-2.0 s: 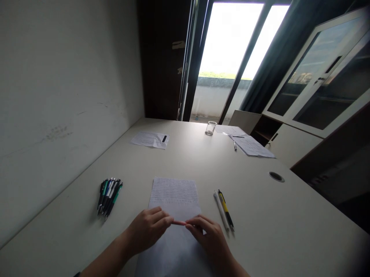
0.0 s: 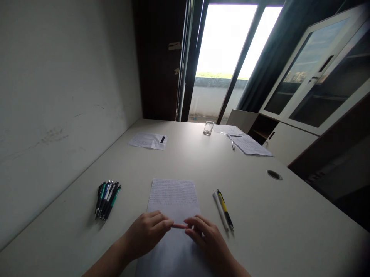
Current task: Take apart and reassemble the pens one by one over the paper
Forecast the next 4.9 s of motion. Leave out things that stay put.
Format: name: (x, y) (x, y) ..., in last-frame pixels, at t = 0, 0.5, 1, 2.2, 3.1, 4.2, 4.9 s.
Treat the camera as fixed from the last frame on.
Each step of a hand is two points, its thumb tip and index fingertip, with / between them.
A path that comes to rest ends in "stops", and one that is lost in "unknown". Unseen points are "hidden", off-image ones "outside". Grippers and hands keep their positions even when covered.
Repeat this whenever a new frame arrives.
pink pen: (175, 225) (175, 226) (175, 225) (176, 227) (176, 229) (171, 215) (152, 200)
left hand: (168, 227)/(174, 225) (169, 228)/(175, 227) (169, 226)/(175, 224) (169, 228)/(176, 227) (169, 229)/(177, 228) (157, 205)/(156, 198) (139, 192)/(135, 190)
right hand: (187, 229)/(186, 228) (187, 228)/(189, 235) (188, 228)/(187, 229) (187, 228)/(187, 234) (188, 231)/(190, 241) (190, 229)/(189, 239) (195, 224)/(189, 226)

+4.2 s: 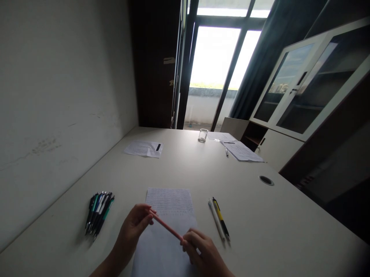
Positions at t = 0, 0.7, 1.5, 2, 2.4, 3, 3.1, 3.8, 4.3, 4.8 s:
pink pen: (166, 226) (147, 211) (149, 222) (148, 219) (163, 236) (206, 235) (208, 230) (195, 207) stops
left hand: (151, 216)/(151, 209) (133, 203)/(129, 201) (138, 206)/(135, 199) (136, 205)/(134, 201) (151, 217)/(150, 210) (165, 237)/(172, 225) (167, 243)/(177, 231) (167, 253)/(176, 231) stops
right hand: (185, 241)/(185, 253) (190, 235)/(184, 238) (189, 234)/(184, 238) (189, 235)/(183, 239) (180, 249)/(178, 244) (187, 234)/(190, 238) (190, 224)/(190, 227) (182, 202)/(182, 212) stops

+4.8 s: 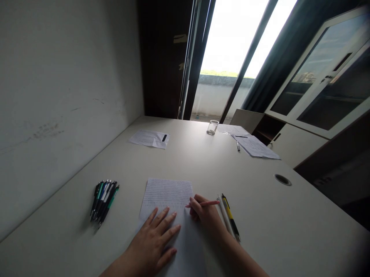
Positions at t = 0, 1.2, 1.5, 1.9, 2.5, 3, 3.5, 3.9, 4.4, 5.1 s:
pink pen: (204, 204) (205, 205) (205, 205) (212, 202) (207, 198) (205, 200) (231, 207) (234, 215) stops
right hand: (190, 198)/(189, 208) (190, 199)/(190, 208) (191, 197)/(192, 208) (202, 193)/(204, 201) (201, 193)/(206, 182) (200, 195)/(204, 182) (225, 195)/(225, 185) (228, 200)/(226, 191) stops

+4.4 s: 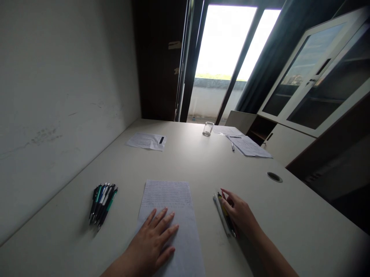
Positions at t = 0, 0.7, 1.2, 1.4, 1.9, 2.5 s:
black and green pen: (109, 205) (109, 205) (109, 205) (110, 203) (112, 197) (115, 203)
left hand: (172, 248)/(181, 227) (171, 247)/(180, 227) (157, 219)/(161, 218) (133, 198)/(133, 200) (114, 195)/(110, 198) (119, 198)/(121, 195)

